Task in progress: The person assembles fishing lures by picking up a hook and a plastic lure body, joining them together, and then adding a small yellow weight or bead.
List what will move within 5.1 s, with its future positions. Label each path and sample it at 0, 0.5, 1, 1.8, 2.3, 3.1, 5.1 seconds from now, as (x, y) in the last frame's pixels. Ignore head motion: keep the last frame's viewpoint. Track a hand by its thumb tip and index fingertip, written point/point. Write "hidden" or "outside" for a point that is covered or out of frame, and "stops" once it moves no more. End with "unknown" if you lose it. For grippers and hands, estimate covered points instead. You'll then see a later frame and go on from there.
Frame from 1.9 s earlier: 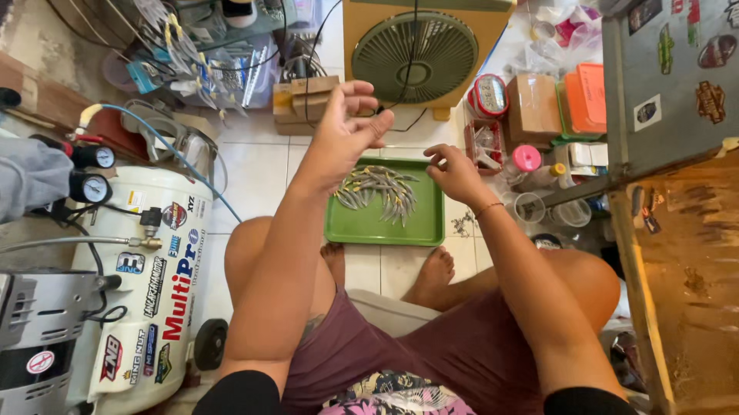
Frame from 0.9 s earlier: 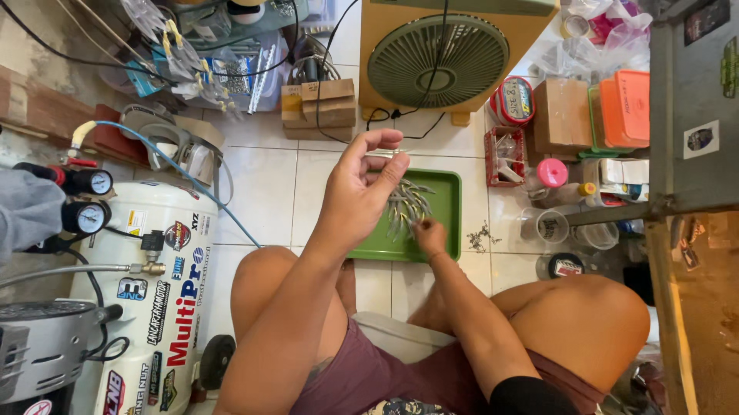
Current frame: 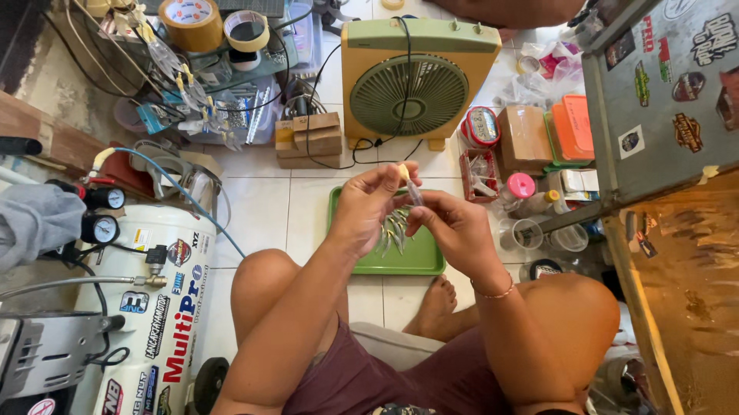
translucent grey lure body with yellow tip: (411, 187) (417, 201) (409, 169) (401, 155) (397, 147) (308, 155) (360, 156)
left hand: (401, 166)/(413, 166) (410, 170)/(417, 180) (393, 140)/(407, 145) (397, 139)/(407, 140) (384, 115)/(398, 125) (293, 145)/(307, 138) (352, 142)/(357, 140)
right hand: (415, 207)/(407, 197) (414, 218)/(405, 209) (406, 219)/(413, 215) (436, 304)/(428, 299) (419, 318)/(399, 316) (396, 309)/(411, 311) unknown

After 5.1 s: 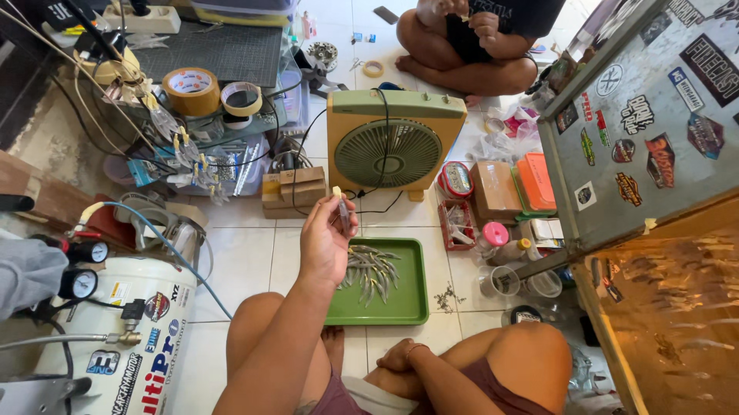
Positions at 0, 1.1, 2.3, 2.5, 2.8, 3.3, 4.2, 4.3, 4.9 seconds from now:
translucent grey lure body with yellow tip: (343, 211) (343, 210) (351, 208) (351, 208) (354, 206) (363, 204) (354, 205) stops
left hand: (335, 199)/(340, 197) (337, 204)/(344, 203) (344, 200)/(353, 198) (342, 201)/(351, 198) (347, 199)/(356, 197) (355, 198)/(364, 196) (347, 200)/(355, 198) stops

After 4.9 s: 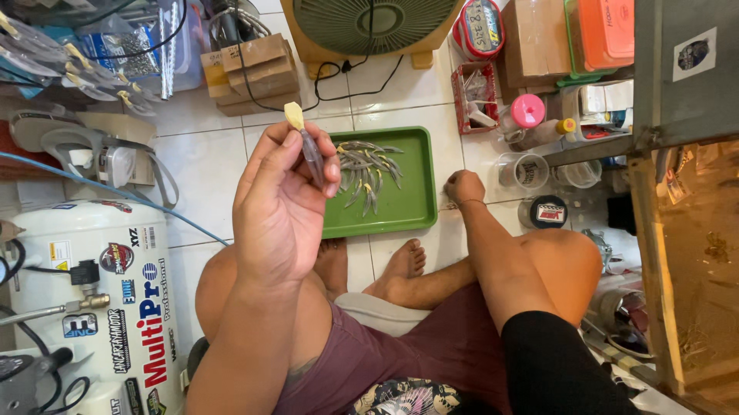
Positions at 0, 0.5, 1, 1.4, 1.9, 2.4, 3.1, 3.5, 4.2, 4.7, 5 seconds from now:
translucent grey lure body with yellow tip: (308, 144) (305, 148) (297, 153) (311, 151) (406, 233) (416, 241) (326, 193) (329, 184) (346, 191) (351, 187) (358, 183)
left hand: (292, 141)/(309, 132) (289, 141)/(307, 133) (281, 146)/(300, 136) (299, 142)/(315, 135) (400, 229)/(408, 220) (408, 241)/(415, 235) (317, 186)/(327, 179) (319, 178)/(331, 171) (340, 187)/(346, 188) (347, 178)/(356, 181) (355, 168)/(363, 166)
right hand: (449, 187)/(449, 183) (457, 180)/(458, 176) (459, 176)/(457, 171) (447, 123)/(449, 114) (424, 229)/(432, 220) (425, 233)/(434, 225) (458, 185)/(456, 185) (448, 183)/(450, 183) (443, 185)/(442, 187) (449, 178)/(453, 180) (466, 137)/(465, 129)

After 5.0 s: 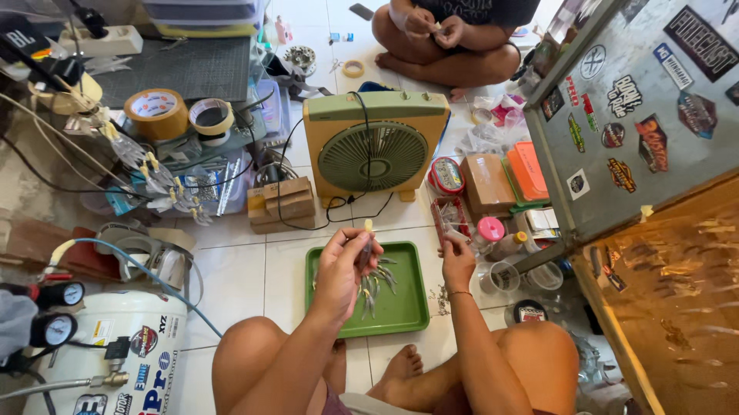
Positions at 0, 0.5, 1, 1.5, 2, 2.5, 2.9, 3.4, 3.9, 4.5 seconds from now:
translucent grey lure body with yellow tip: (366, 244) (383, 267) (391, 271) (401, 269) (403, 267) (405, 271) (401, 272) (407, 271) (408, 269) (436, 252)
left hand: (365, 234)/(370, 233) (382, 256)/(386, 258) (392, 264)/(394, 269) (401, 264)/(403, 265) (404, 264)/(406, 264) (402, 270)/(406, 266) (398, 265)/(402, 270) (406, 271)/(402, 279) (408, 274)/(403, 280) (392, 248)/(384, 248)
right hand: (448, 243)/(447, 237) (426, 270)/(425, 262) (413, 267)/(413, 262) (409, 262)/(408, 256) (410, 262)/(412, 254) (412, 266)/(414, 258) (411, 267)/(414, 259) (415, 272)/(417, 267) (418, 270)/(416, 265) (446, 243)/(442, 237)

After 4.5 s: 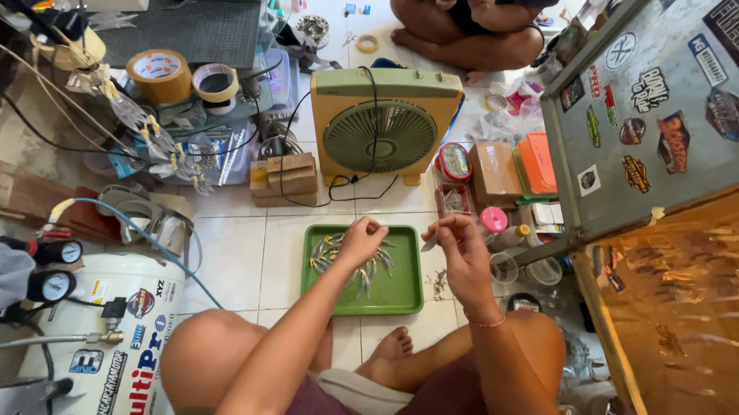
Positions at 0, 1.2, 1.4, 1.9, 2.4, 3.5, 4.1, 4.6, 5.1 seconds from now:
translucent grey lure body with yellow tip: (431, 241) (418, 264) (414, 263) hidden hidden hidden hidden hidden hidden
translucent grey lure body with yellow tip: hidden (379, 229) (412, 215) (383, 239) (377, 232) (376, 236) (351, 225) (345, 229) (337, 217)
left hand: (388, 233)/(381, 232) (376, 220)/(364, 215) (404, 202)/(407, 199) (364, 219)/(373, 217) (359, 217)/(368, 215) (359, 218)/(369, 216) (345, 218)/(366, 223) (338, 220)/(358, 221) (332, 214)/(348, 216)
right hand: (442, 232)/(439, 226) (420, 249)/(419, 244) (426, 250)/(427, 241) (416, 253)/(420, 245) (404, 255)/(406, 248) (399, 254)/(404, 250) (437, 219)/(436, 219) (443, 282)/(443, 282) (437, 290)/(439, 286)

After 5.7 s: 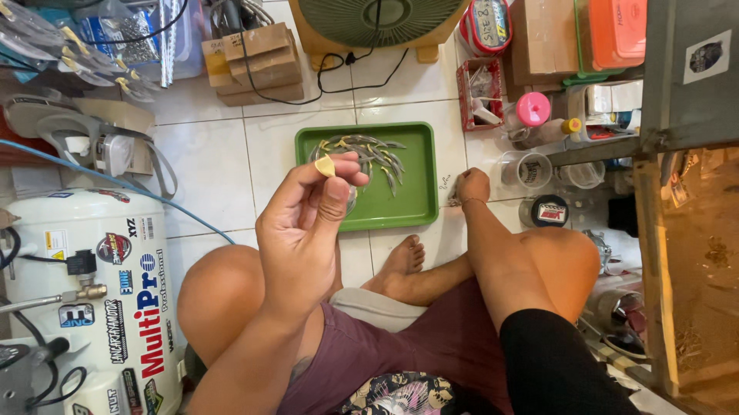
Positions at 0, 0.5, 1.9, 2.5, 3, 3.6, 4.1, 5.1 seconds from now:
translucent grey lure body with yellow tip: (330, 179) (331, 181) (412, 229) (411, 235) (427, 230) (434, 205) (479, 205) (450, 191)
left hand: (339, 179)/(351, 168) (348, 186)/(360, 175) (402, 225)/(408, 223) (405, 231)/(400, 234) (417, 231)/(413, 233) (424, 216)/(420, 197) (379, 142)/(374, 137) (366, 175)/(360, 172)
right hand: (458, 178)/(460, 177) (447, 175)/(448, 177) (422, 231)/(447, 229) (414, 236)/(442, 261) (435, 233)/(452, 235) (451, 210)/(448, 204) (503, 185)/(504, 180) (465, 173)/(463, 168)

